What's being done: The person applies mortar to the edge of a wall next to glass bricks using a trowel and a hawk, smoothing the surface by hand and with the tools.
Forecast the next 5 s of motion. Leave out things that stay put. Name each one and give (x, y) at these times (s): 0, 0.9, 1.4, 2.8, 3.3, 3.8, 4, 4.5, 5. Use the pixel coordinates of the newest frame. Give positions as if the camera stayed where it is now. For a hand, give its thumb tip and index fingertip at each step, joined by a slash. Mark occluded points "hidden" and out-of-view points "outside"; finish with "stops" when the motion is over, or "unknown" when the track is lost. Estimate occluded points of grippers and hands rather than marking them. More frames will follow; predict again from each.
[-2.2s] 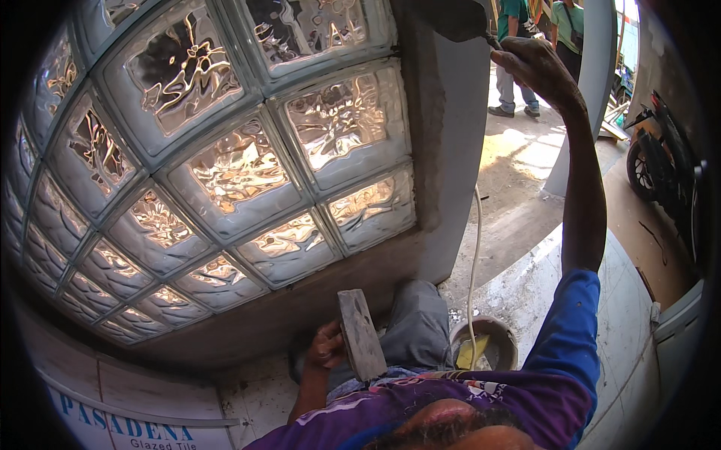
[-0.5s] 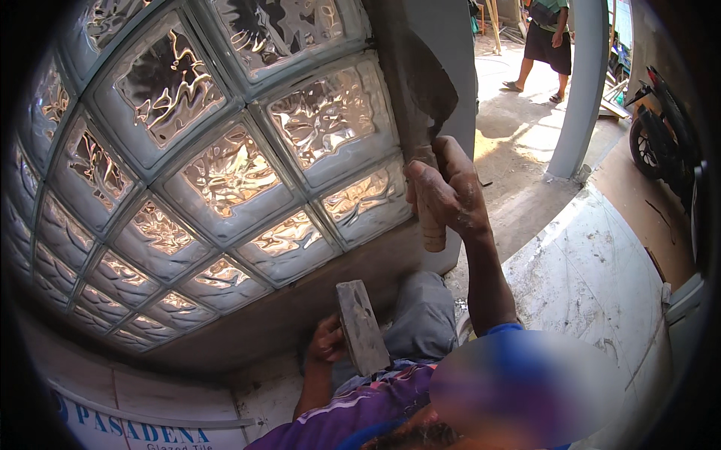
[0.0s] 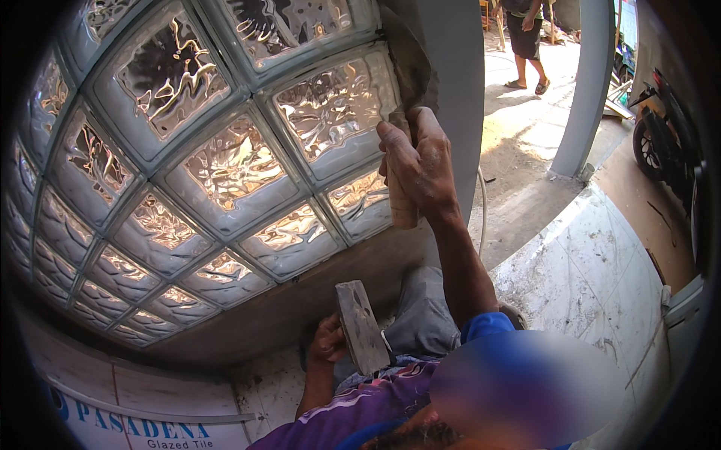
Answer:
pointed trowel with wooden handle: (412, 99) (411, 92) (411, 103) (408, 92) (396, 45) (451, 99) (492, 43) (455, 16) outside
rectangular plastering float (hawk): (362, 327) (362, 330) (361, 331) (359, 334) (361, 334) (365, 334) (361, 333) (373, 322) (376, 314)
left hand: (340, 333)/(351, 310) (339, 334)/(351, 313) (341, 335)/(352, 312) (338, 338)/(349, 321) (342, 340)/(351, 318) (344, 338)/(355, 318) (343, 336)/(352, 316) (353, 327)/(361, 307) (355, 318)/(364, 301)
right hand: (384, 127)/(394, 130) (385, 125)/(398, 124) (386, 137)/(401, 139) (392, 121)/(396, 129) (378, 69)/(385, 79) (449, 146)/(437, 140) (497, 91)/(484, 87) (484, 42)/(496, 45) (486, 5)/(486, 10)

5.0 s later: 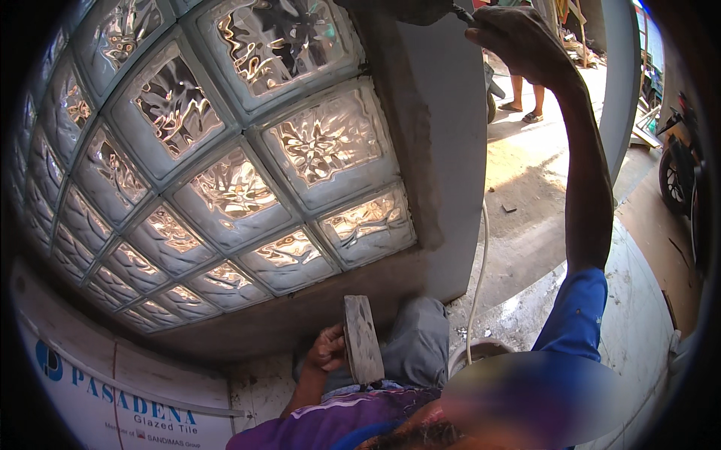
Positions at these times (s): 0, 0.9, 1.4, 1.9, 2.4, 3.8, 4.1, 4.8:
pointed trowel with wooden handle: (442, 9) (429, 50) (422, 71) (566, 129) (573, 393) (533, 442) (592, 351) (466, 59)
rectangular plastering float (hawk): (362, 339) (365, 338) (362, 336) (362, 336) (340, 337) (339, 340) (372, 347) (356, 346)
left hand: (340, 340)/(352, 325) (343, 339)/(357, 323) (341, 337)/(354, 319) (340, 337)/(355, 319) (319, 341)/(341, 317) (320, 340)/(341, 324) (351, 344)/(369, 331) (335, 346)/(346, 326)
right hand: (477, 27)/(480, 33) (484, 4)/(491, 13) (464, 93)/(477, 100) (586, 155)/(592, 163) (563, 427)/(573, 422) outside (576, 382)/(588, 364) (501, 82)/(515, 90)

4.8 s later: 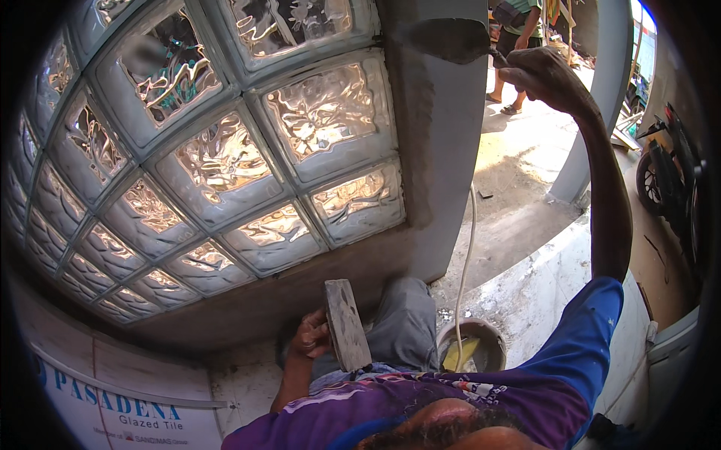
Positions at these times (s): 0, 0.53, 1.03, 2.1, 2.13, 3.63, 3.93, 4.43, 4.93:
pointed trowel with wooden handle: (475, 45) (474, 35) (454, 41) (406, 129) (406, 129) (404, 126) (409, 126) (422, 155) (466, 77)
rectangular plastering float (hawk): (347, 326) (345, 325) (344, 327) (329, 336) (329, 336) (334, 335) (335, 336) (336, 338) (343, 336)
left hand: (325, 328)/(336, 307) (324, 327)/(334, 308) (324, 329)/(334, 310) (310, 339)/(319, 319) (310, 339)/(319, 318) (313, 340)/(324, 317) (315, 338)/(326, 320) (316, 340)/(327, 320) (323, 338)/(333, 318)
right hand: (507, 70)/(518, 79) (506, 52)/(518, 66) (491, 55)/(509, 67) (380, 156)/(387, 160) (380, 155)/(387, 160) (385, 152)/(388, 162) (389, 152)/(394, 164) (419, 185)/(415, 191) (485, 105)/(501, 104)

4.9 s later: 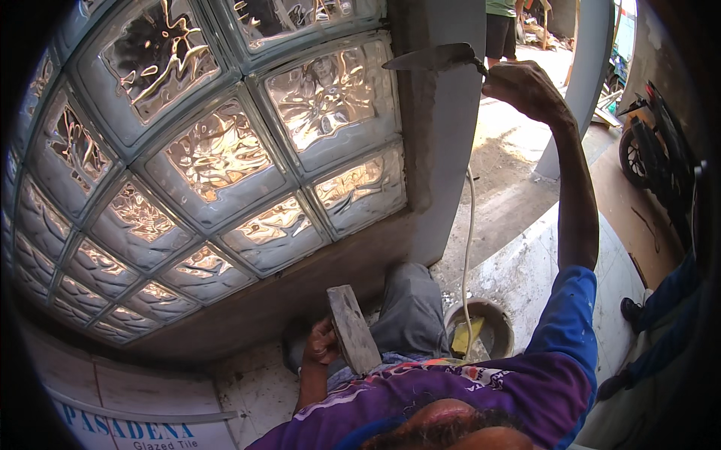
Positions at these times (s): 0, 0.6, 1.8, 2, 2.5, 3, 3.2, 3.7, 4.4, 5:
pointed trowel with wooden handle: (464, 60) (505, 3) (424, 163) (419, 145) (418, 175) (415, 160) (434, 197) (490, 191) (488, 198) (484, 211)
rectangular plastering float (hawk): (354, 330) (351, 331) (362, 327) (358, 330) (362, 328) (363, 326) (353, 293) (372, 50) (382, 51) (392, 118)
left hand: (334, 334)/(341, 313) (333, 336)/(340, 313) (340, 331)/(353, 310) (339, 333)/(350, 313) (342, 333)/(354, 312) (343, 332)/(354, 310) (336, 307)/(332, 272) (358, 54)/(344, 17) (376, 47)/(367, 14) (384, 125)/(372, 88)
right hand: (484, 86)/(498, 86) (513, 12)/(520, 21) (410, 194)/(415, 186) (399, 177)/(407, 173) (400, 204)/(410, 198) (399, 191)/(408, 187) (422, 227)/(429, 221) (468, 224)/(473, 223) (467, 229)/(473, 228) (465, 240)/(470, 238)

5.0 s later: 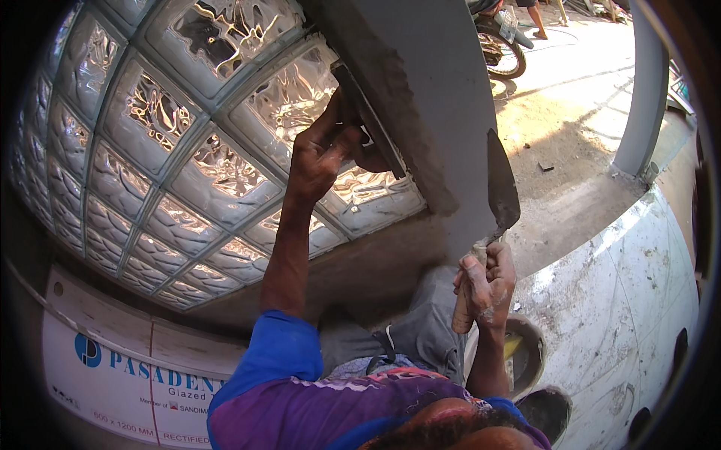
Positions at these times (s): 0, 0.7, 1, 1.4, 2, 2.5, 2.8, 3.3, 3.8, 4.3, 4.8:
pointed trowel with wooden handle: (500, 223) (512, 228) (510, 229) (516, 237) (527, 246) (538, 248) (538, 250) (539, 247) (541, 248) (542, 248) (538, 239)
rectangular plastering float (hawk): (368, 120) (358, 111) (380, 138) (407, 188) (398, 167) (408, 195) (411, 191) (404, 181) (393, 161) (374, 132) (350, 80)
left hand: (356, 130)/(343, 92) (346, 122)/(331, 82) (369, 152)/(353, 110) (399, 204)/(385, 166) (391, 186)/(375, 147) (403, 214)/(398, 188) (405, 209)/(400, 182) (401, 199)/(395, 174) (390, 181)/(381, 151) (364, 145)/(352, 116) (333, 92)/(323, 64)
right hand: (468, 258)/(479, 254) (481, 260)/(489, 259) (480, 260)/(488, 259) (487, 267)/(494, 266) (499, 272)/(505, 271) (509, 273)/(515, 272) (510, 273)/(517, 272) (513, 269)/(519, 268) (515, 269)/(520, 269) (515, 269)/(519, 269) (512, 264)/(516, 264)

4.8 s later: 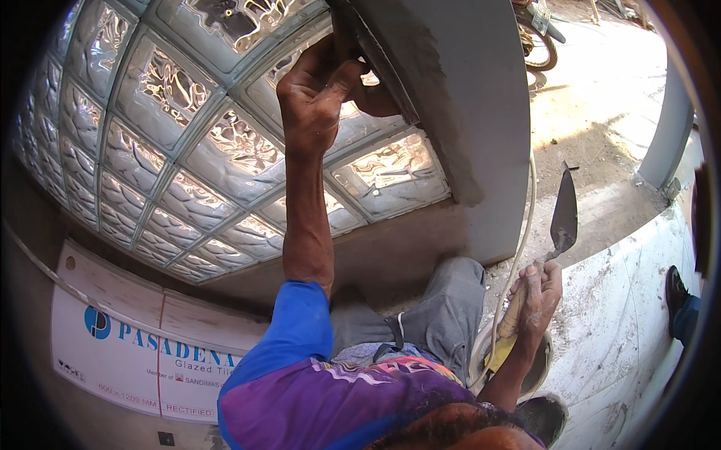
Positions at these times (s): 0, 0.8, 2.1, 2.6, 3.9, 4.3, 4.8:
pointed trowel with wooden handle: (560, 244) (558, 231) (558, 252) (565, 293) (586, 376) (522, 430) hidden
rectangular plastering float (hawk): (377, 58) outside (408, 110) (491, 274) (541, 390) (499, 448) hidden
left hand: (358, 70)/(348, 40) outside (391, 126)/(380, 93) (471, 276)/(486, 248) (475, 326)/(496, 309) (401, 277)/(409, 268) (371, 288)/(376, 281)
right hand: (532, 266)/(535, 267) (533, 255)/(536, 256) (529, 277)/(534, 277) (532, 326)/(540, 322) (528, 418)/(553, 394) outside (514, 343)/(520, 347)

